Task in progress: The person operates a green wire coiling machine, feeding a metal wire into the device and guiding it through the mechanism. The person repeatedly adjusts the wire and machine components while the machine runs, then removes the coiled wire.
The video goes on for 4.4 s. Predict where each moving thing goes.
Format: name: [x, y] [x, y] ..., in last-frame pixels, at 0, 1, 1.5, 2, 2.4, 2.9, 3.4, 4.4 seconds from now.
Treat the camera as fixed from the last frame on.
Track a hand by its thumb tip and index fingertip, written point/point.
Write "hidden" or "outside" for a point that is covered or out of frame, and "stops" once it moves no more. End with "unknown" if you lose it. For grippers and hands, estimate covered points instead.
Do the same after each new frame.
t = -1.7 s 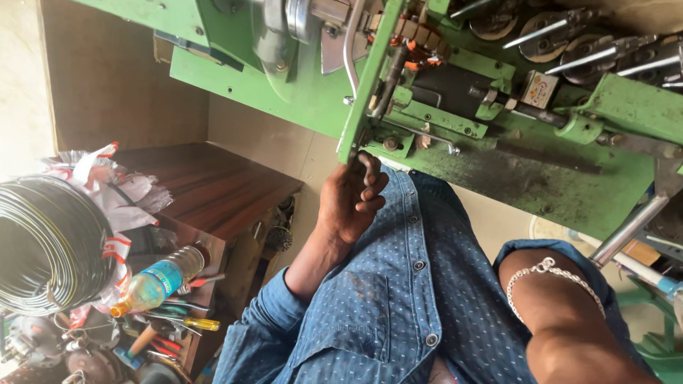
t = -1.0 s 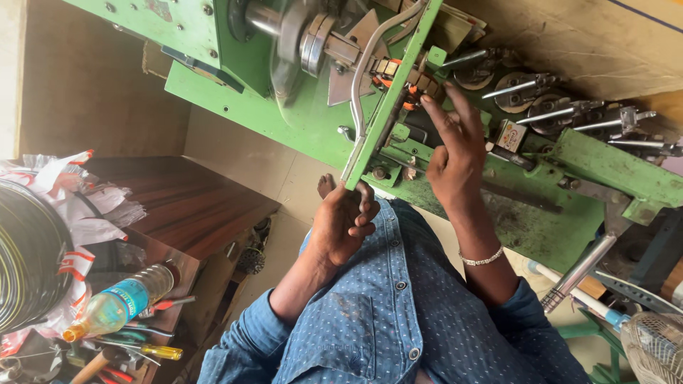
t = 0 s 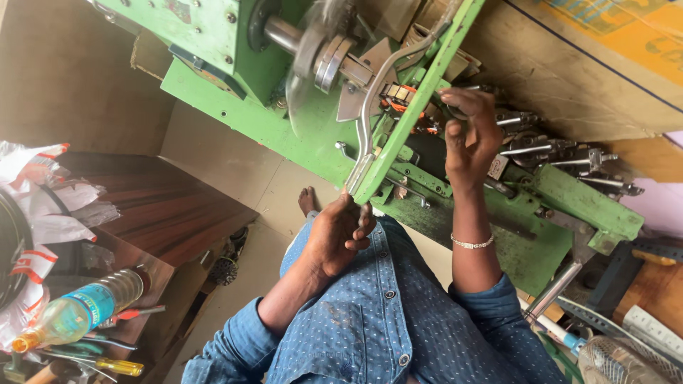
curved steel winding arm: [307, 62] [307, 62] [307, 62] [307, 62] [307, 62] [307, 62] [307, 62] [312, 117]
left hand: [347, 189]/[362, 204] [339, 190]/[358, 207] [349, 192]/[366, 212] [349, 187]/[366, 205] [339, 180]/[358, 204] [328, 182]/[347, 199] [258, 194]/[273, 190] [377, 82]/[365, 56]
right hand: [451, 125]/[446, 98] [445, 122]/[441, 94] [450, 75]/[437, 70] [450, 69]/[439, 72] [443, 72]/[431, 62] [440, 74]/[423, 73] [463, 79]/[450, 95] [582, 302]/[587, 296]

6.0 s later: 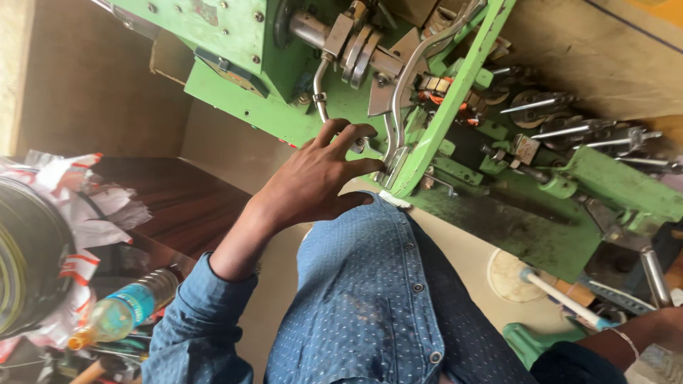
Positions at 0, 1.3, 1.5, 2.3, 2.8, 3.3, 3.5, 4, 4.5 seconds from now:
motor stator with orange insulation: [444, 95] [443, 90] [437, 91] [454, 98] [469, 99] [456, 91] [461, 91] [434, 92] [439, 84]
curved steel winding arm: [320, 77] [320, 77] [320, 77] [320, 77] [320, 77] [320, 77] [320, 77] [320, 77] [311, 104]
left hand: [370, 202]/[383, 171] [320, 163]/[311, 134] [363, 132]/[365, 109] [423, 119]/[426, 105] [427, 115]/[424, 102] [415, 106]/[418, 105] [418, 102]/[421, 100] [402, 104]/[406, 102] [310, 111]/[354, 77]

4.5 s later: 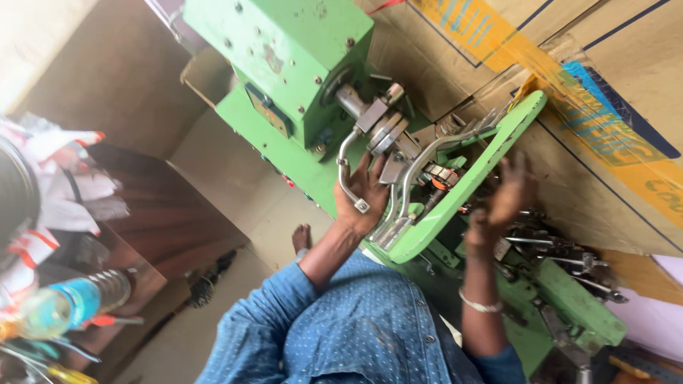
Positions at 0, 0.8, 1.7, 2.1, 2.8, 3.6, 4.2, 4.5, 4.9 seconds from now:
motor stator with orange insulation: [440, 176] [440, 176] [453, 170] [460, 164] [453, 169] [442, 158] [444, 161] [444, 162] [435, 166]
curved steel winding arm: [345, 153] [348, 128] [370, 145] [422, 81] [388, 104] [341, 136] [345, 134] [357, 118] [357, 118]
steel lever handle: [584, 375] [532, 378] [531, 354] stops
left hand: [338, 157]/[377, 143] [327, 129]/[380, 125] [385, 92]/[402, 92] [368, 136]/[367, 115] [407, 109]/[404, 94] [367, 204]/[373, 195] [372, 208]/[376, 199] [328, 187]/[325, 165] [221, 149]/[229, 145]
right hand: [482, 211]/[514, 166] outside [434, 176]/[447, 154] [438, 172]/[454, 151] [437, 177]/[454, 150] [441, 187]/[446, 162] [440, 175]/[445, 167] [439, 176]/[444, 165] [430, 179]/[439, 172]

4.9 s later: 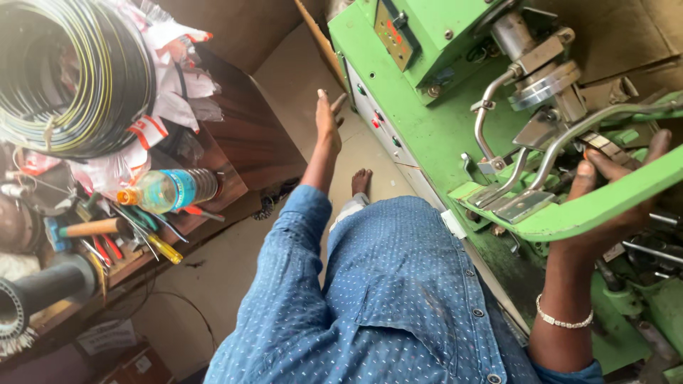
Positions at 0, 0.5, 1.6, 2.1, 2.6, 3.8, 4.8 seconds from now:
left hand: [319, 90]/[324, 88] [316, 91]/[325, 83] [371, 194]/[371, 188] [362, 201]/[362, 198] stops
right hand: [585, 162]/[592, 156] [575, 167]/[582, 158] [632, 200]/[632, 186] outside/[679, 175] [666, 162]/[643, 147] [679, 168]/[674, 147] [673, 169]/[660, 148]

